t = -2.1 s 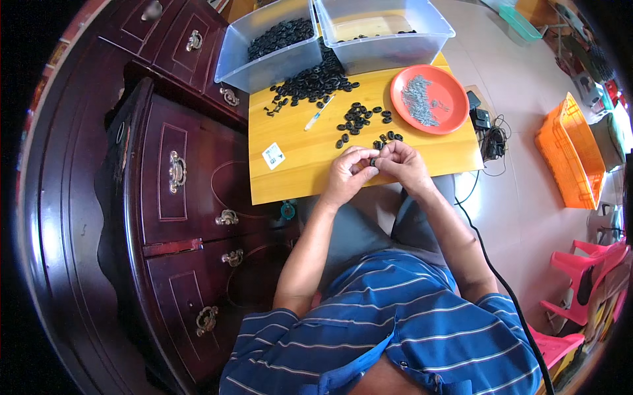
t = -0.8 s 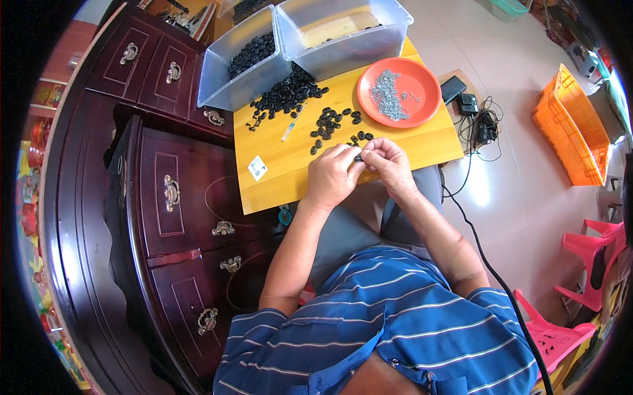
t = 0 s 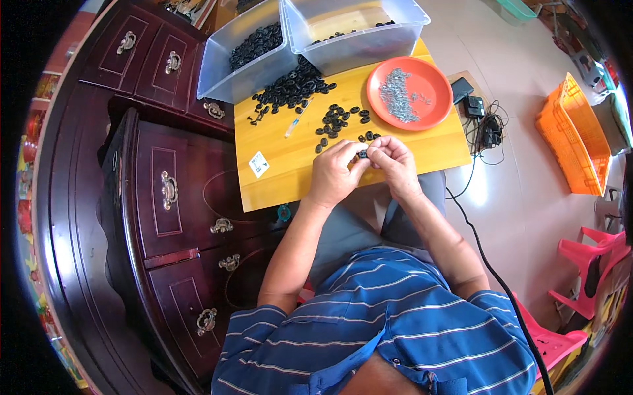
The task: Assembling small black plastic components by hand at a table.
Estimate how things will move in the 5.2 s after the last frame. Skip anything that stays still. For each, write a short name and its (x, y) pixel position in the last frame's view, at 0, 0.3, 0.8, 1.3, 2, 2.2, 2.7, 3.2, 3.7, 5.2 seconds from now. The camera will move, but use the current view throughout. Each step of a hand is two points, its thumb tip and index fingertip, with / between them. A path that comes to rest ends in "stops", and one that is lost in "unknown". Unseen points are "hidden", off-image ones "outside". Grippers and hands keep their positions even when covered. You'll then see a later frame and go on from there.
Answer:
small black plastic insert: hidden hidden hidden hidden hidden hidden (371, 147) (364, 137) (357, 138) (397, 141)
left hand: (366, 160)/(366, 148) (366, 159)/(366, 147) (367, 157)/(367, 143) (363, 160)/(363, 152) (321, 132)/(322, 126) (342, 155)/(342, 146) (348, 156)/(347, 144) (344, 154)/(344, 143) (343, 154)/(342, 144) (413, 97)/(410, 94)
right hand: (371, 150)/(373, 148) (372, 148)/(374, 147) (372, 144)/(374, 143) (370, 152)/(372, 151) (379, 147)/(378, 140) (368, 149)/(369, 140) (373, 151)/(373, 144) (365, 141)/(370, 136) (362, 141)/(367, 138) (397, 146)/(397, 143)

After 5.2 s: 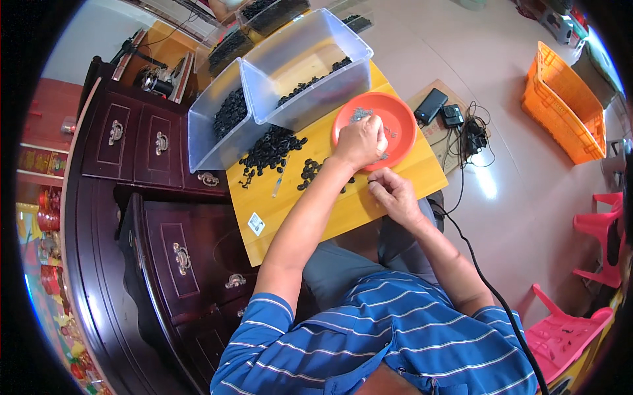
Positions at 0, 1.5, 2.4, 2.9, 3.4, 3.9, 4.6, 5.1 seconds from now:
small black plastic insert: (371, 181) (350, 194) (344, 204) (344, 204) (347, 199) (352, 192) (350, 194) (342, 198)
left hand: (379, 133)/(375, 131) (336, 205)/(336, 203) (336, 205)/(332, 202) (338, 206)/(334, 202) (327, 208)/(324, 199) (330, 199)/(324, 190) (327, 204)/(322, 200) (333, 210)/(329, 198)
right hand: (373, 186)/(372, 182) (352, 194)/(349, 193) (346, 204)/(343, 201) (346, 206)/(344, 202) (349, 200)/(348, 196) (354, 192)/(353, 189) (352, 194)/(351, 189) (344, 199)/(343, 195)

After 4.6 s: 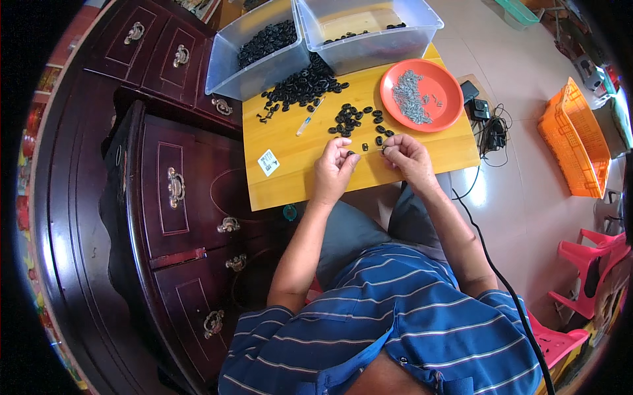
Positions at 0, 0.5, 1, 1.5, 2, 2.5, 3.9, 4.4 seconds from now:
small black plastic insert: (384, 149) (375, 152) (372, 152) (372, 152) (371, 154) (371, 153) (372, 156) hidden
black oval plastic piece: (350, 153) (358, 155) (350, 153) (351, 153) (361, 155) stops
left hand: (357, 155)/(352, 149) (360, 163)/(360, 149) (353, 160)/(354, 147) (352, 159)/(354, 145) (362, 162)/(364, 148) stops
right hand: (387, 150)/(385, 145) (378, 153)/(376, 149) (374, 152)/(374, 149) (375, 151)/(375, 148) (374, 154)/(373, 151) stops

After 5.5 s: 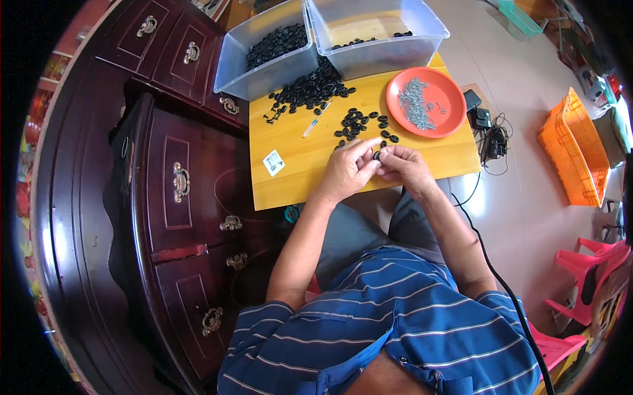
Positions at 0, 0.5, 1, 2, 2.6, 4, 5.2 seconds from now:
black oval plastic piece: (377, 155) (386, 149) (389, 151) (381, 149) (377, 150) hidden hidden
left hand: (376, 165)/(379, 143) (388, 158)/(388, 142) (390, 156)/(391, 144) (381, 155)/(382, 145) (377, 155)/(378, 146) (371, 155)/(369, 152) (366, 194)/(370, 188)
right hand: (383, 153)/(379, 156) (395, 147)/(391, 148) (396, 147)/(391, 150) (390, 144)/(384, 152) (385, 145)/(380, 152) (407, 142)/(402, 147) (399, 148)/(395, 153)

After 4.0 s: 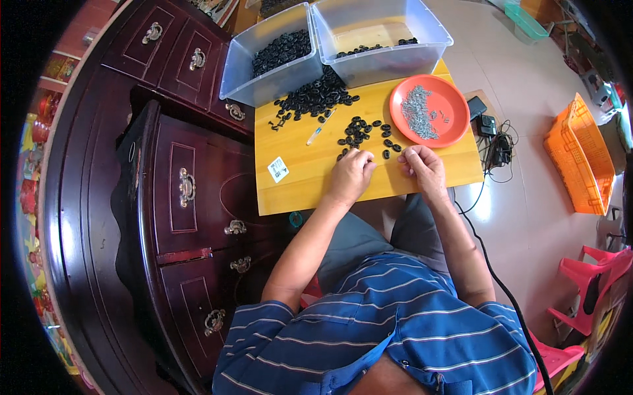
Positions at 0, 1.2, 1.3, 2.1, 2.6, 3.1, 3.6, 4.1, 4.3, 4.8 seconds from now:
left hand: (373, 163)/(371, 160) (367, 202)/(371, 197) (366, 200)/(370, 194) (406, 176)/(412, 164) (435, 111)/(435, 107) (435, 113)/(434, 112) (430, 114)/(428, 110) (392, 159)/(389, 154) (384, 166)/(381, 161) (369, 174)/(367, 172)
right hand: (409, 150)/(404, 155) (401, 157)/(397, 162) (394, 162)/(390, 168) (411, 167)/(402, 169) (409, 170)/(401, 170) (406, 167)/(399, 169) (414, 161)/(408, 166) (399, 159)/(395, 167) (390, 164)/(387, 172) (377, 170)/(376, 177)

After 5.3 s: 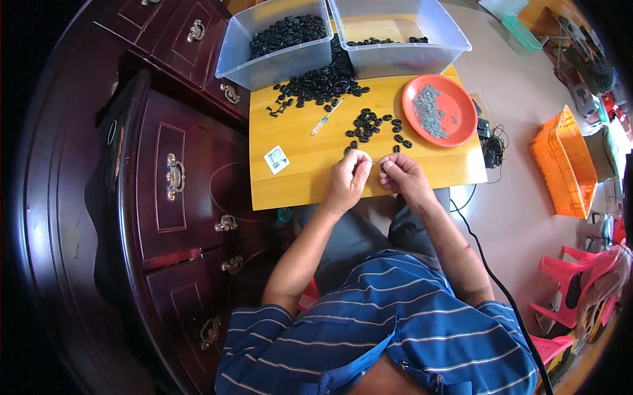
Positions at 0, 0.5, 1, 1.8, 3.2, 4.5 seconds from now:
small black plastic insert: (383, 167) (380, 164) (379, 164) (379, 164) (375, 164) (415, 155)
left hand: (368, 162)/(367, 164) (369, 163)/(370, 165) (369, 162)/(369, 166) (370, 162)/(370, 165) (368, 161)/(369, 164) (383, 160)/(382, 150)
right hand: (385, 163)/(382, 166) (382, 166)/(381, 162) (382, 165)/(381, 161) (381, 166)/(380, 162) (377, 166)/(377, 163) (419, 155)/(419, 151)

